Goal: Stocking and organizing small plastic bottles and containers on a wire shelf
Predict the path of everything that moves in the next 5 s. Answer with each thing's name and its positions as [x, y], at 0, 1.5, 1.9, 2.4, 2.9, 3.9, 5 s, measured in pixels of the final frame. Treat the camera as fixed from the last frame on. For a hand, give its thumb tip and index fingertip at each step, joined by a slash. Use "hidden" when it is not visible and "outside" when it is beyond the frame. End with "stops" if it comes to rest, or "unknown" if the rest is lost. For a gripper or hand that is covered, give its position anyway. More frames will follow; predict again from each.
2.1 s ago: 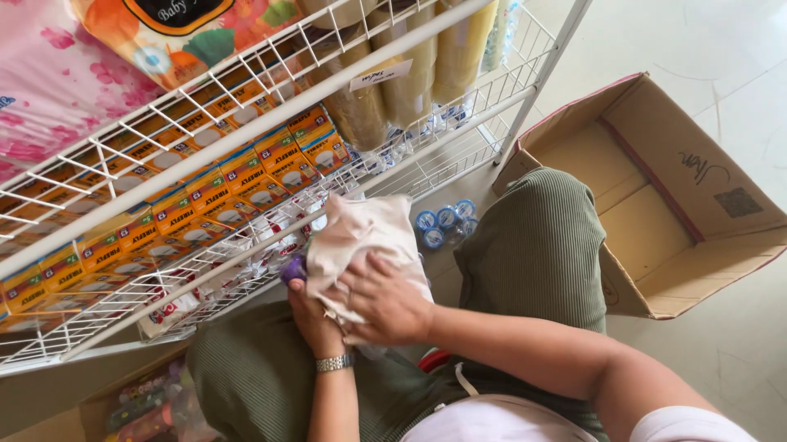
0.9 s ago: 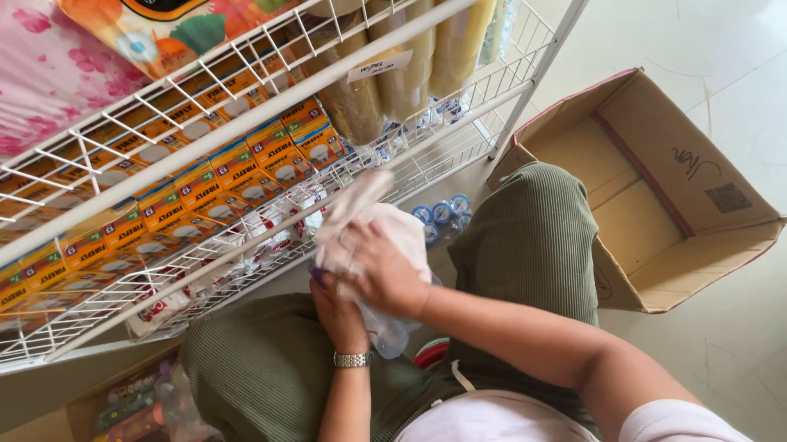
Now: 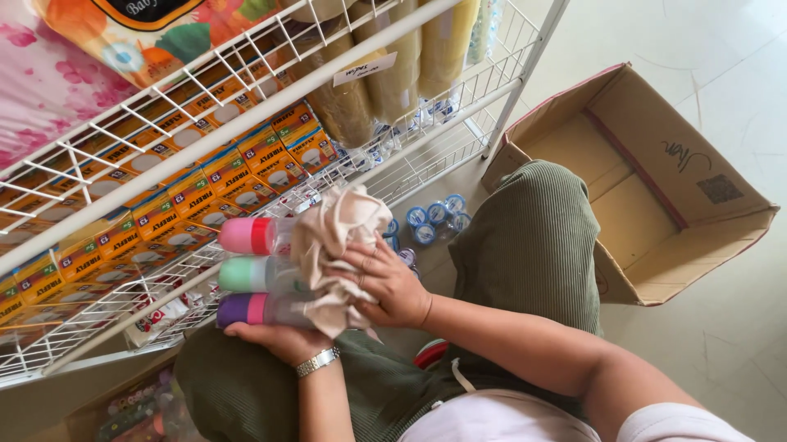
beige cloth: [337, 252] [348, 242] [352, 253] [380, 204] [407, 183] [349, 223] [393, 284]
three-pack of baby bottles with purple, green and pink caps: [285, 273] [383, 307] [388, 339] [403, 281] [377, 271] [319, 244] [304, 271]
left hand: [232, 330]/[264, 280] [299, 271]/[309, 258] [313, 268]/[344, 258] [402, 302]/[388, 270] [368, 280]/[350, 261] [354, 284]/[320, 269] [327, 325]/[297, 292]
right hand: [352, 301]/[330, 275] [375, 271]/[356, 265] [351, 255]/[360, 264] [377, 208]/[398, 220] [411, 176]/[410, 156] [343, 274]/[339, 228] [388, 257]/[361, 272]

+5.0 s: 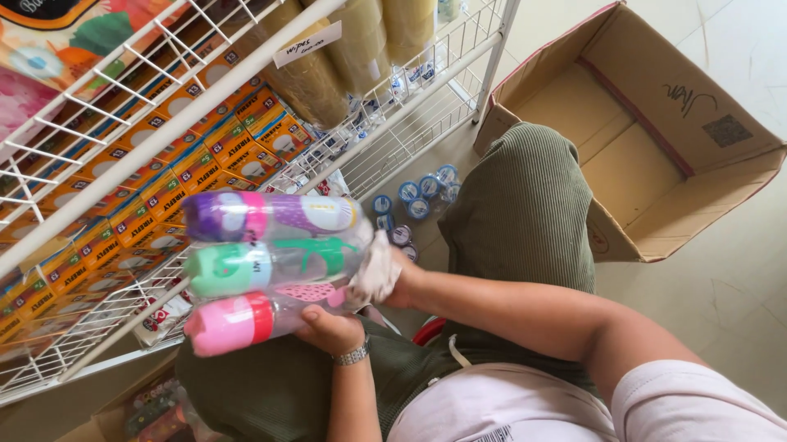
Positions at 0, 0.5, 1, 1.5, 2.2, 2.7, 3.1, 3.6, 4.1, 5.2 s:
beige cloth: [376, 270] [375, 234] [394, 151] [330, 298] [351, 256] [360, 197] [367, 226] [416, 161] [327, 227] [365, 241]
three-pack of baby bottles with purple, green and pink caps: [280, 264] [277, 260] [295, 268] [392, 238] [386, 278] [361, 271] [361, 271] [356, 262] [356, 279] [297, 279]
left hand: [305, 317]/[278, 286] [339, 292]/[302, 269] [315, 303]/[275, 276] [377, 279]/[339, 259] [389, 286]/[365, 266] [375, 281]/[333, 266] [378, 285]/[334, 269] [337, 276]/[312, 259] [326, 268]/[324, 264] [257, 293]/[229, 293]
right hand: [368, 243]/[344, 260] [355, 239]/[353, 243] [370, 206]/[387, 182] [342, 307]/[326, 270] [354, 250]/[361, 243] [390, 214]/[386, 216] [361, 194]/[372, 218] [340, 192]/[338, 211] [353, 233]/[326, 192] [362, 270]/[358, 253]

